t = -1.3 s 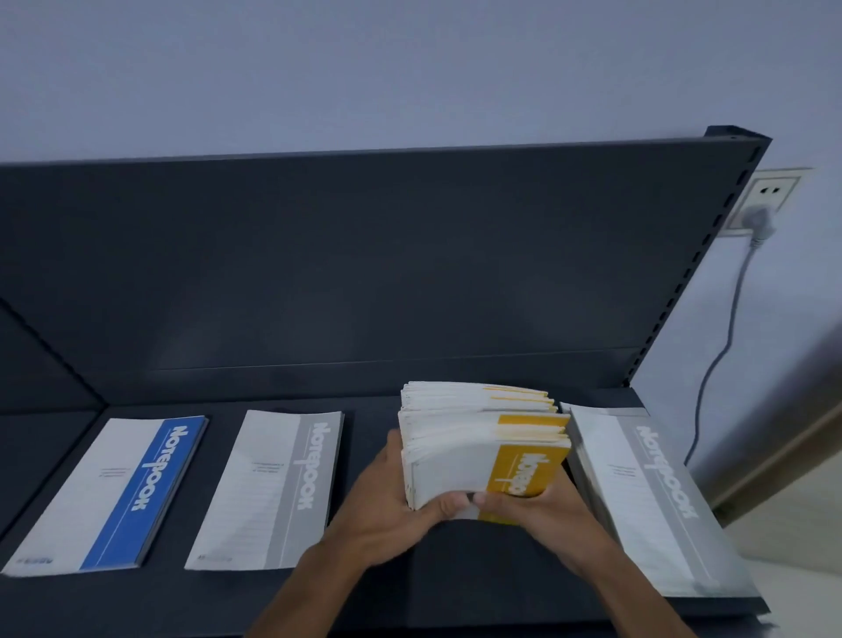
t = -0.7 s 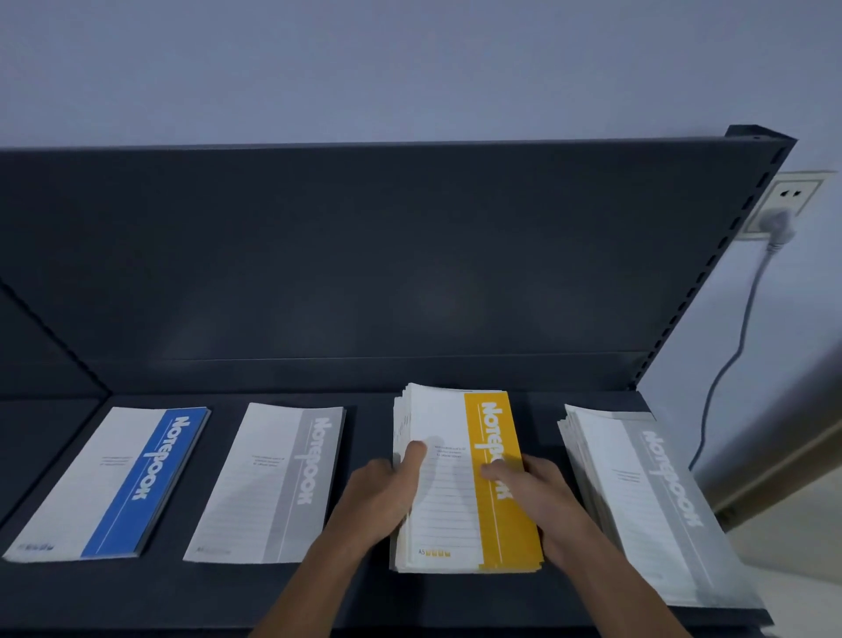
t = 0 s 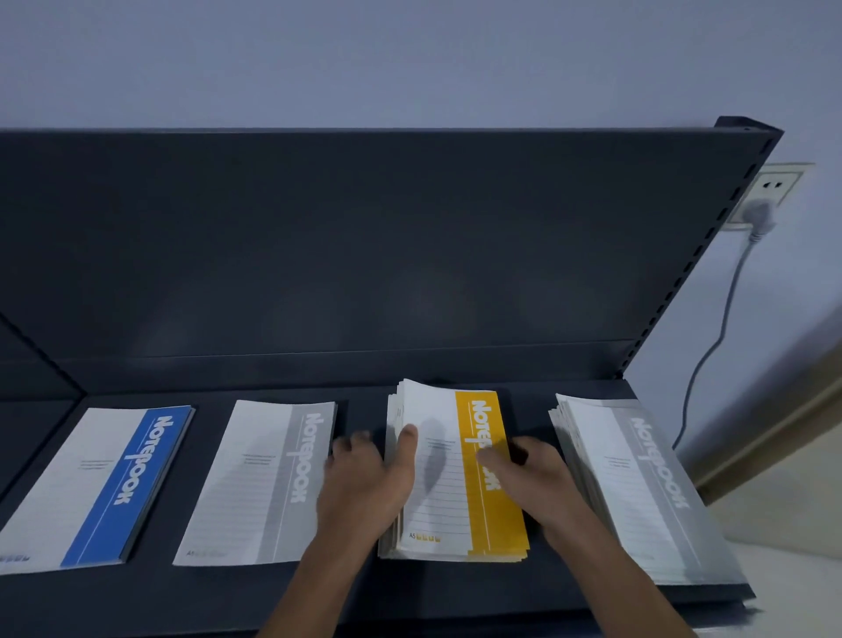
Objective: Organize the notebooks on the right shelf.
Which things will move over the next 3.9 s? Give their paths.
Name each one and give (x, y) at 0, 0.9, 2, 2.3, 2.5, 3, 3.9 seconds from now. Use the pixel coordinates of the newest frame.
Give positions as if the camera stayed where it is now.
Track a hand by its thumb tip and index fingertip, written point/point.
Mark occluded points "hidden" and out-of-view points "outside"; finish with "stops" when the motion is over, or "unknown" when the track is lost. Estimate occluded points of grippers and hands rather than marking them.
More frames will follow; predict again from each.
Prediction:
stack of gray-striped notebooks: (637, 487) (677, 490) (686, 433) (718, 426) (703, 430) (670, 452) (644, 473)
left hand: (411, 424)/(381, 438) (642, 452)/(617, 464) (633, 473)/(634, 421) (657, 444)/(653, 387) (651, 449)/(645, 397) (609, 435)/(599, 441) (594, 449)/(571, 456)
right hand: (478, 452)/(483, 456) (679, 474)/(677, 466) (676, 489)/(675, 443) (700, 468)/(689, 414) (683, 469)/(691, 418) (674, 455)/(685, 432) (657, 468)/(671, 484)

